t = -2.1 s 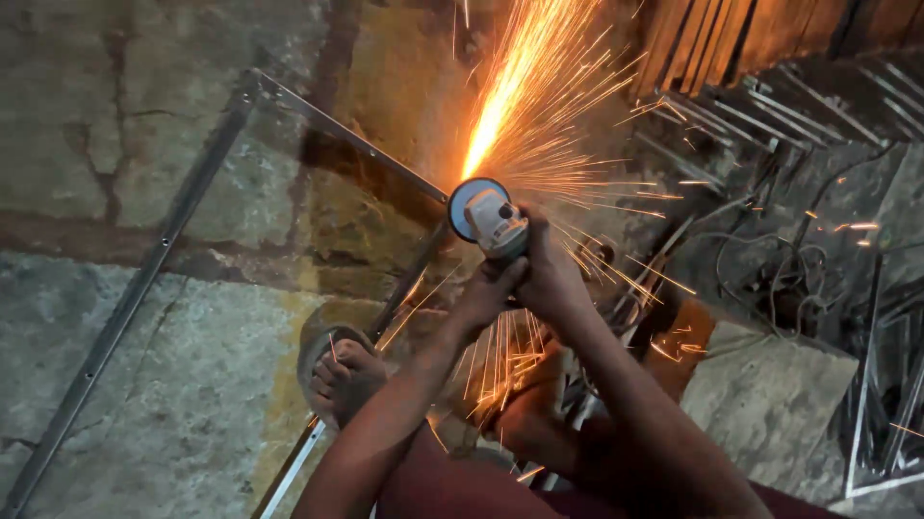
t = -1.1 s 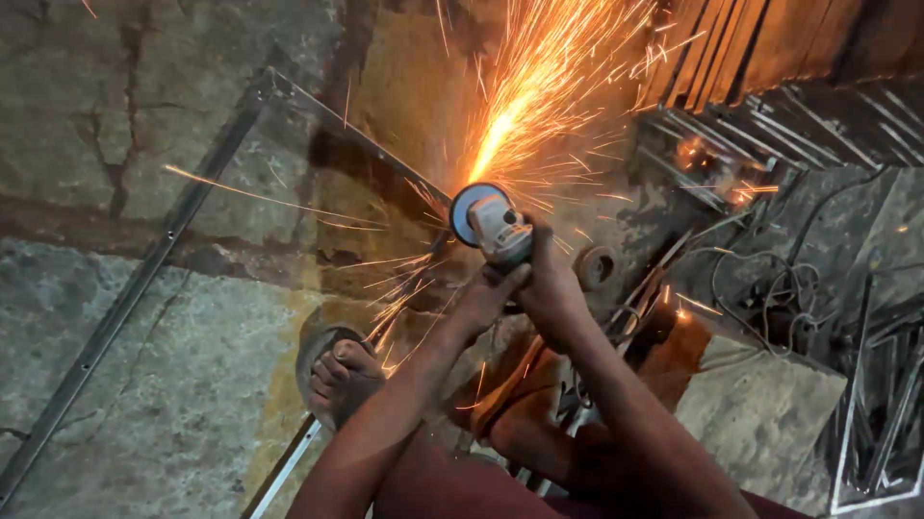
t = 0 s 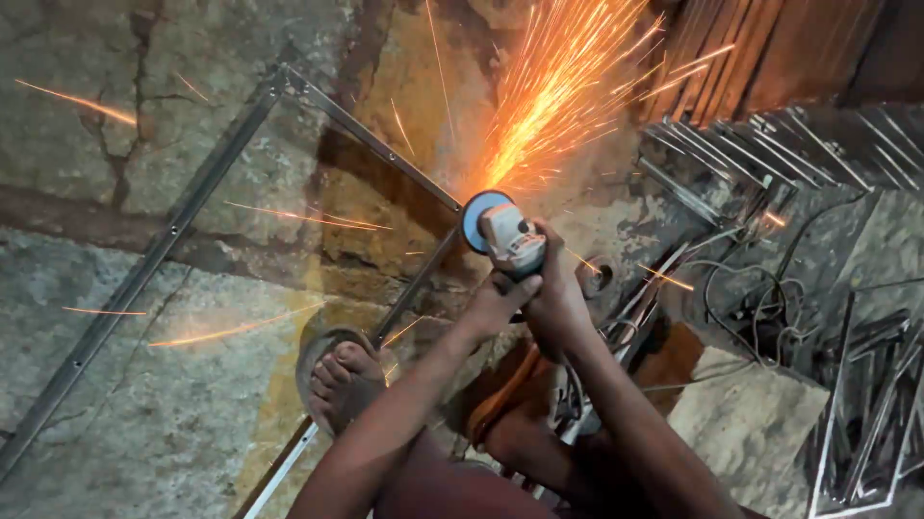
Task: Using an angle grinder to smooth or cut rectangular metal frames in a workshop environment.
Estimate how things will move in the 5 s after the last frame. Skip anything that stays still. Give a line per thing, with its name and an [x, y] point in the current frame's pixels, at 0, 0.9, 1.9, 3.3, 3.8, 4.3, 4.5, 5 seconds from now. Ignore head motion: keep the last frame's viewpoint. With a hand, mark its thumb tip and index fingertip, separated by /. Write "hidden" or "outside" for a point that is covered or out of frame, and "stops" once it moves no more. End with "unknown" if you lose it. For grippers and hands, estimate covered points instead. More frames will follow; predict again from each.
right hand: [516, 275]/[547, 220] [525, 279]/[548, 222] [522, 292]/[544, 223] [503, 273]/[544, 220] [496, 278]/[545, 229] stops

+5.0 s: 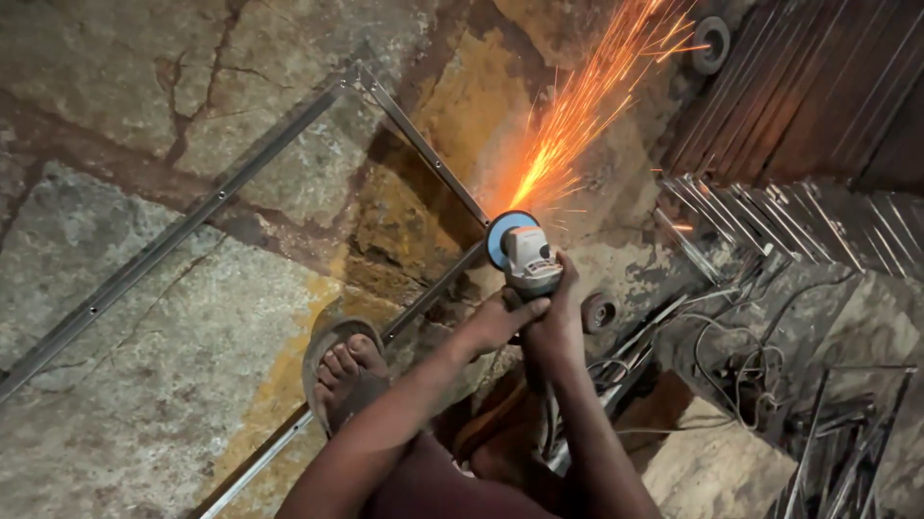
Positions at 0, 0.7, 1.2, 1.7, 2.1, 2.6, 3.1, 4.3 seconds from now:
angle grinder with blue disc: [530, 261] [537, 262] [537, 267] [545, 261] [492, 187] [481, 180] [447, 143] [560, 274]
rectangular metal frame: [217, 334] [217, 334] [217, 334] [217, 334] [217, 334] [217, 334] [217, 334] [177, 394]
left hand: [545, 306]/[543, 307] [545, 302]/[547, 297] [546, 310]/[546, 292] [553, 304]/[549, 300] [512, 241]/[508, 226] [506, 224]/[517, 217] [481, 192]/[488, 183] [296, 456]/[283, 418]
right hand: [514, 294]/[565, 255] [530, 301]/[565, 253] [526, 298]/[572, 258] [522, 289]/[577, 256] [486, 229]/[527, 178] [486, 222]/[519, 169] [438, 184]/[480, 119] [541, 304]/[581, 259]

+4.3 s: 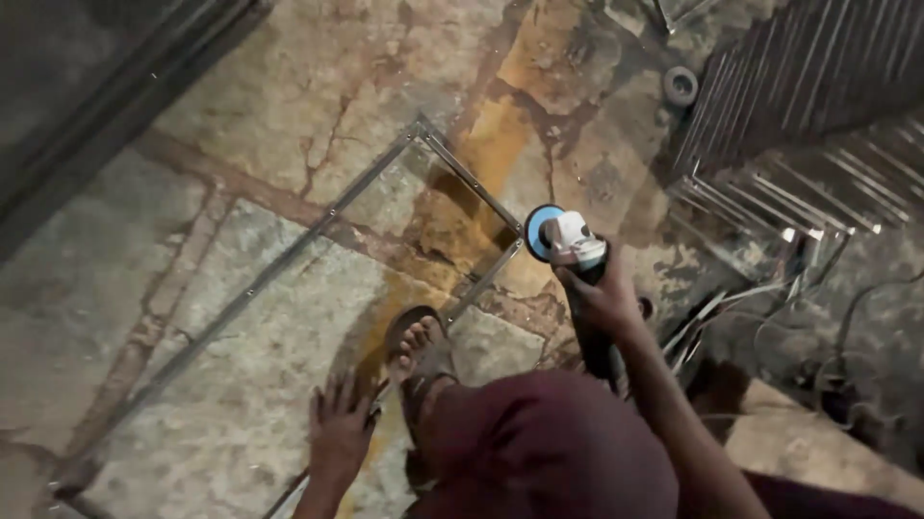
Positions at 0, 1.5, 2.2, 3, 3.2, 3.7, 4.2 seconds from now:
angle grinder with blue disc: [575, 247] [491, 224] [397, 104] [362, 102] [294, 159] [277, 152] [340, 130]
rectangular metal frame: [296, 353] [323, 251] [325, 252] [334, 239] stops
left hand: [375, 410]/[366, 376] [396, 302]/[402, 273] [394, 316]/[396, 280] [390, 307]/[396, 273] [394, 308]/[395, 271] [394, 302]/[396, 266] [391, 298]/[397, 263]
right hand: [560, 270]/[591, 235] [484, 257]/[516, 211] [393, 141]/[414, 79] [365, 132]/[378, 59] [319, 195]/[317, 134] [289, 199]/[292, 126] [337, 172]/[361, 110]

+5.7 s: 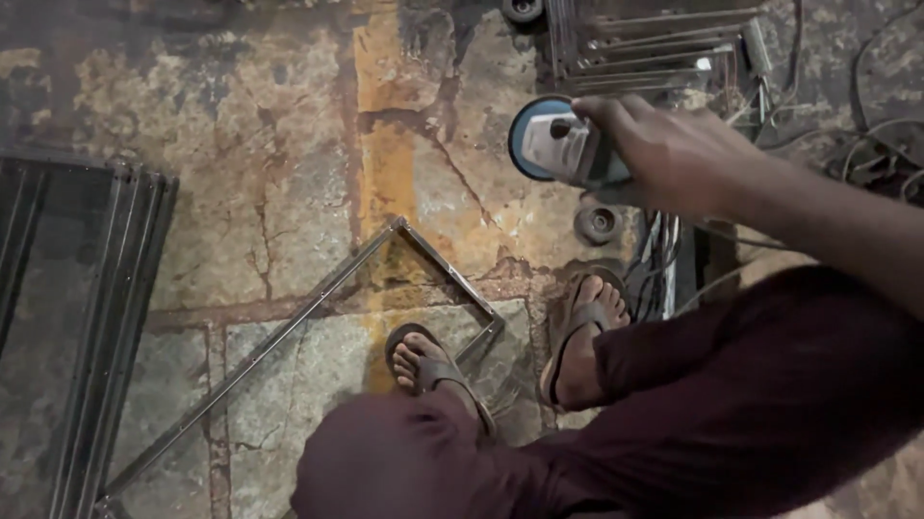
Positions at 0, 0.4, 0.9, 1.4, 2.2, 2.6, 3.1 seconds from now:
angle grinder with blue disc: [569, 148] [525, 172] [436, 233] [421, 239] [416, 240] [413, 243] [419, 236]
rectangular metal frame: [296, 418] [257, 437] [248, 438] stops
left hand: [368, 489]/[361, 479] [400, 354]/[405, 343] [470, 267]/[493, 273] [454, 256]/[467, 245] stops
right hand: [590, 203]/[595, 98] [545, 223]/[542, 127] [431, 271]/[440, 216] [435, 264]/[423, 220] [418, 271]/[401, 226] [418, 271]/[407, 222] [429, 271]/[417, 219]

